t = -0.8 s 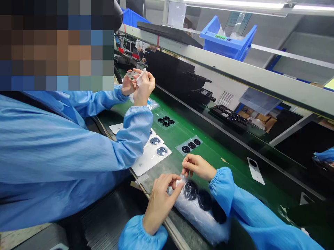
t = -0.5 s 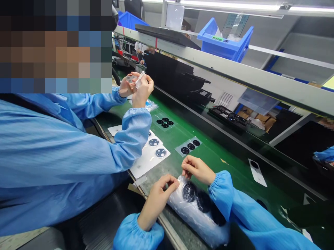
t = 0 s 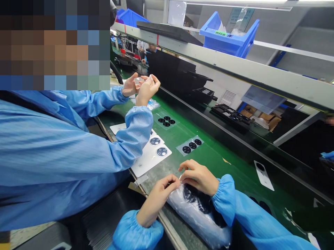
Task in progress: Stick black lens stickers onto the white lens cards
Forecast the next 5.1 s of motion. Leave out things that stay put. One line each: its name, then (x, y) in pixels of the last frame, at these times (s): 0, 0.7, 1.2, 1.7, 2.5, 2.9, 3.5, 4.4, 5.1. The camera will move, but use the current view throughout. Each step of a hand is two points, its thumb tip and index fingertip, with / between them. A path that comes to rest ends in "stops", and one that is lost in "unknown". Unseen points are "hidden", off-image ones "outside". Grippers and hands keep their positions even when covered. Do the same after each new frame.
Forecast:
stack of black lens sticker sheets: (201, 214) (202, 212) (202, 211) (201, 208) (207, 206) (215, 203) (204, 200) (228, 195) (223, 195)
clear plastic wrapper: (198, 215) (199, 214) (199, 213) (200, 210) (206, 206) (215, 203) (204, 200) (228, 195) (223, 195)
left hand: (181, 181)/(178, 189) (181, 181)/(178, 189) (181, 182)/(176, 190) (182, 181)/(180, 187) (195, 168)/(194, 173) (213, 162)/(210, 167) (212, 159)/(212, 163) (224, 189)/(220, 176) (217, 180)/(218, 180)
right hand: (182, 180)/(181, 184) (184, 180)/(181, 178) (180, 183)/(181, 183) (192, 174)/(193, 177) (196, 172)/(193, 170) (214, 166)/(216, 168) (210, 161)/(213, 164) (240, 181)/(218, 181) (232, 183)/(217, 181)

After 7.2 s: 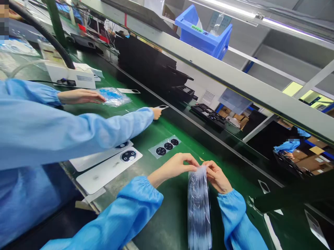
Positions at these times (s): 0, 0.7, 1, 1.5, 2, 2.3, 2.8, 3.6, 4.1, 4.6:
stack of black lens sticker sheets: (199, 208) (197, 205) (192, 196) (191, 197) (190, 197) (189, 200) (187, 200) (176, 206) (174, 211) (175, 214)
clear plastic wrapper: (199, 207) (197, 204) (192, 195) (190, 196) (189, 197) (188, 199) (185, 200) (173, 207) (172, 211) (172, 214)
left hand: (197, 168)/(198, 168) (194, 164)/(194, 162) (190, 161)/(191, 159) (191, 167)/(191, 165) (190, 180)/(195, 179) (188, 180)/(185, 184) (182, 194)/(183, 192) (172, 190)/(173, 192) (166, 194)/(164, 201) (169, 222)/(172, 201)
right hand: (206, 166)/(205, 169) (194, 168)/(197, 172) (207, 170)/(207, 174) (196, 173)/(196, 178) (203, 180)/(199, 177) (192, 183)/(193, 187) (188, 190)/(186, 189) (171, 193)/(170, 185) (165, 202)/(170, 203) (175, 203)/(176, 208)

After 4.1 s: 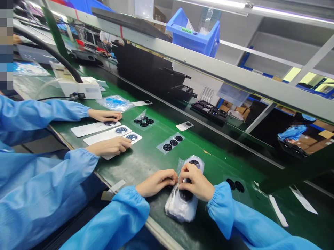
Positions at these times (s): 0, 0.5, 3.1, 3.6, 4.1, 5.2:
stack of black lens sticker sheets: (184, 194) (184, 192) (209, 199) (213, 202) (207, 188) (194, 147)
clear plastic wrapper: (182, 194) (182, 195) (204, 194) (204, 209) hidden hidden
left hand: (176, 181)/(174, 187) (180, 201)/(181, 185) (208, 179)/(203, 163) (213, 178)/(218, 176) (216, 170)/(215, 176) (194, 137)/(194, 137)
right hand: (176, 187)/(180, 188) (184, 185)/(185, 190) unknown

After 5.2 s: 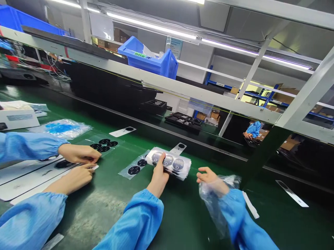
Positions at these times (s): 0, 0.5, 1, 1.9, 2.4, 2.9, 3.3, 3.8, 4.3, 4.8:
clear plastic wrapper: hidden hidden (193, 181) outside hidden hidden hidden hidden hidden hidden
clear sheet of six black lens stickers: hidden hidden hidden hidden hidden (171, 160) (172, 160) (174, 145) (187, 217) (189, 230)
left hand: (162, 154)/(164, 153) (166, 161)/(167, 162) (170, 166)/(175, 162) unknown

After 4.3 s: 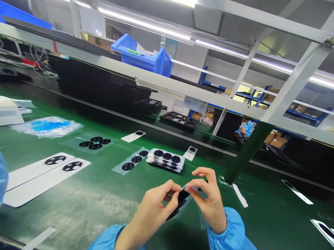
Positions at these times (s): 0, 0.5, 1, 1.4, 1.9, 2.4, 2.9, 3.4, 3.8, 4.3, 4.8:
clear sheet of six black lens stickers: (178, 202) (180, 213) (178, 212) (177, 212) (176, 211) (171, 231) (180, 237) (182, 216) (181, 234) (192, 242) (198, 224)
left hand: (177, 193)/(182, 196) (179, 199)/(184, 203) (178, 199)/(183, 203) (178, 198)/(182, 203) (176, 199)/(182, 205) (191, 210)/(191, 209) (200, 226)/(193, 217) (198, 205)/(193, 208) (200, 207)/(192, 204) (201, 194)/(201, 204) (193, 206)/(199, 221)
right hand: (190, 186)/(186, 187) (193, 194)/(187, 198) (191, 193)/(186, 197) (191, 192)/(186, 197) (188, 191)/(184, 198) (191, 202)/(191, 209) (199, 212)/(195, 219) (202, 206)/(197, 216) (198, 208)/(198, 208) (206, 205)/(211, 205) (208, 218)/(203, 214)

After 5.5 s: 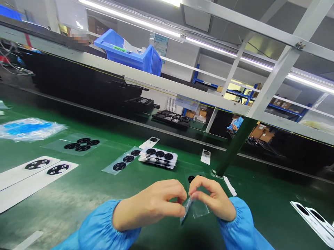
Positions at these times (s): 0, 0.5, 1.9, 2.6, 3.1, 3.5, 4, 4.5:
clear sheet of six black lens stickers: (186, 210) (168, 223) (187, 208) (178, 203) (184, 188) (185, 187) (183, 186) (184, 183)
left hand: (182, 205)/(182, 218) (182, 206)/(181, 217) (192, 175)/(188, 182) (183, 178)/(177, 179) (187, 167)/(187, 167) (183, 164)/(184, 166) (179, 162)/(180, 163) (182, 162)/(182, 162)
right hand: (190, 193)/(189, 197) (196, 205)/(184, 209) (204, 180)/(200, 186) (196, 190)/(192, 188) (199, 182)/(198, 175) (191, 166)/(190, 166) (190, 165)/(189, 167) (186, 158)/(185, 167)

